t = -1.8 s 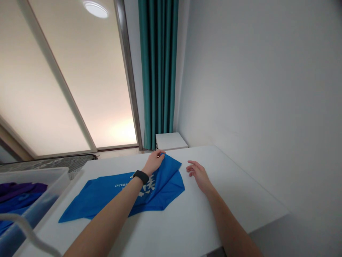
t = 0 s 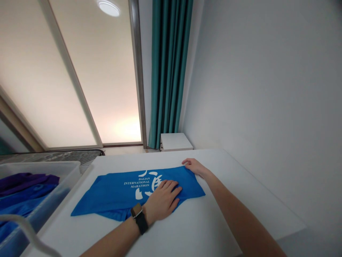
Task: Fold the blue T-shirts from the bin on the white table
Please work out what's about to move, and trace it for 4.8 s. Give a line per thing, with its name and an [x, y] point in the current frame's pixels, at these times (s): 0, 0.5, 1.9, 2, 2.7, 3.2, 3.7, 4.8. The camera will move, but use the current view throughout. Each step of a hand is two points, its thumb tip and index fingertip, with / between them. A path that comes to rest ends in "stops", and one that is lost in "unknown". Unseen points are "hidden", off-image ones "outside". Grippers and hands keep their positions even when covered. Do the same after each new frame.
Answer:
blue T-shirt with white marathon print: [142, 191] [142, 190] [148, 190] stops
left hand: [179, 199]/[184, 190] [181, 203]/[184, 189] [136, 188]/[137, 174] [141, 187]/[141, 173] [122, 181]/[120, 171] [123, 181]/[121, 171] [124, 180]/[121, 171] [141, 190]/[141, 176]
right hand: [186, 168]/[181, 165] [184, 165]/[180, 165] [183, 171]/[180, 163] [173, 175]/[172, 164] [165, 179]/[169, 168] [172, 178]/[177, 167] [178, 175]/[183, 166] [162, 187]/[163, 175]

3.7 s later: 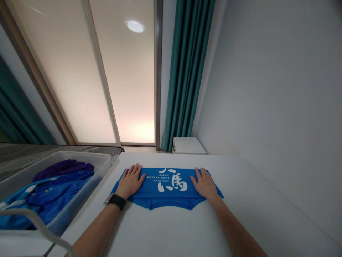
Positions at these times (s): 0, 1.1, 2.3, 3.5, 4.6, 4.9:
blue T-shirt with white marathon print: [166, 186] [167, 187] [167, 187] [169, 169] [169, 171] [170, 174]
left hand: [144, 175]/[141, 166] [159, 186]/[158, 173] [137, 173]/[137, 173] [133, 178]/[136, 178] [155, 168]/[155, 160] [155, 171]/[155, 163]
right hand: [192, 177]/[197, 169] [178, 185]/[178, 175] [199, 174]/[199, 174] [209, 177]/[203, 177] [181, 168]/[183, 160] [182, 172]/[184, 163]

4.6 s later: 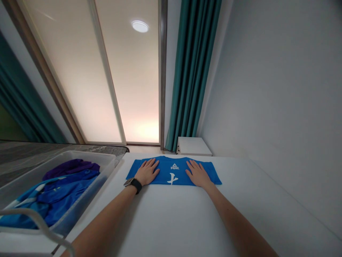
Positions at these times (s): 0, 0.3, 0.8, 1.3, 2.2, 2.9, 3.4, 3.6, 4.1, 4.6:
blue T-shirt with white marathon print: [173, 172] [174, 175] [174, 187] stops
left hand: [159, 169]/[159, 161] [159, 173]/[159, 164] [157, 185]/[158, 174] [156, 185]/[157, 174] [137, 176]/[140, 173] [137, 176]/[140, 172] [137, 176]/[140, 173] [137, 176]/[140, 173] [140, 184]/[140, 171] [143, 192]/[142, 178]

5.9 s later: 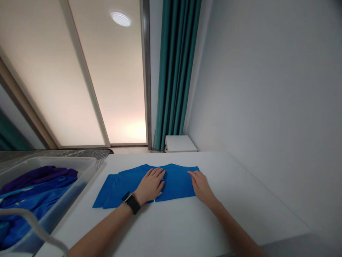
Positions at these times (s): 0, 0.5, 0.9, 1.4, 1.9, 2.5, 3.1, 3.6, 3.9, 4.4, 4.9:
left hand: [164, 182]/[167, 173] [187, 171]/[192, 168] [186, 170]/[187, 168] [185, 166]/[188, 166] [193, 176]/[195, 171] [194, 186]/[193, 175] [166, 180]/[168, 171] [122, 173]/[123, 172] [123, 173]/[123, 174] [122, 172]/[126, 170] [124, 174]/[126, 172]
right hand: [193, 177]/[187, 173] [207, 188]/[200, 189] [203, 187]/[197, 188] [199, 189]/[201, 192] [205, 187]/[202, 180] [208, 189]/[202, 183] [196, 174]/[191, 173] [187, 169]/[188, 168] [188, 170]/[189, 169] [189, 169]/[184, 171] [190, 170]/[185, 169]

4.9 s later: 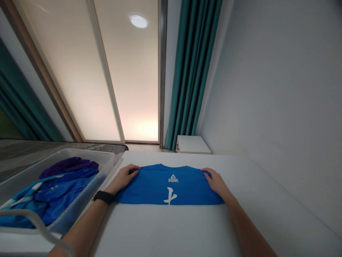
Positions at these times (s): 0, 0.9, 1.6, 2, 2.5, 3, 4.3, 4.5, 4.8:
left hand: [139, 171]/[141, 169] [134, 173]/[133, 174] [139, 167]/[134, 172] [140, 169]/[140, 167] [153, 170]/[150, 172] [169, 176]/[166, 175] [141, 169]/[142, 170] [139, 170]/[141, 171] [138, 168]/[139, 171]
right hand: [205, 173]/[200, 171] [210, 179]/[207, 179] [204, 171]/[205, 173] [203, 171]/[199, 170] [196, 171]/[197, 173] [183, 172]/[183, 174] [191, 170]/[193, 172] [194, 171]/[196, 174] [194, 170]/[196, 173]

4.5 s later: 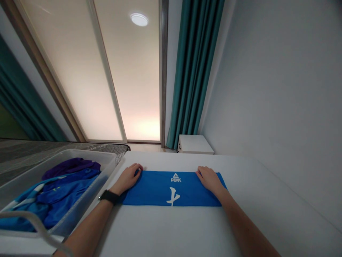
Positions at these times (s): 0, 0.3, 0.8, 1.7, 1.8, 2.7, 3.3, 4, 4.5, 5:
left hand: [141, 171]/[143, 172] [140, 169]/[141, 172] [142, 169]/[145, 166] [170, 189]/[170, 174] [170, 189]/[171, 174] [145, 185]/[143, 172] [148, 182]/[147, 171] [186, 186]/[183, 172] stops
right hand: [197, 172]/[199, 175] [198, 171]/[199, 174] [186, 177]/[185, 168] [179, 185]/[180, 173] [184, 183]/[184, 172] [191, 182]/[192, 171] unknown

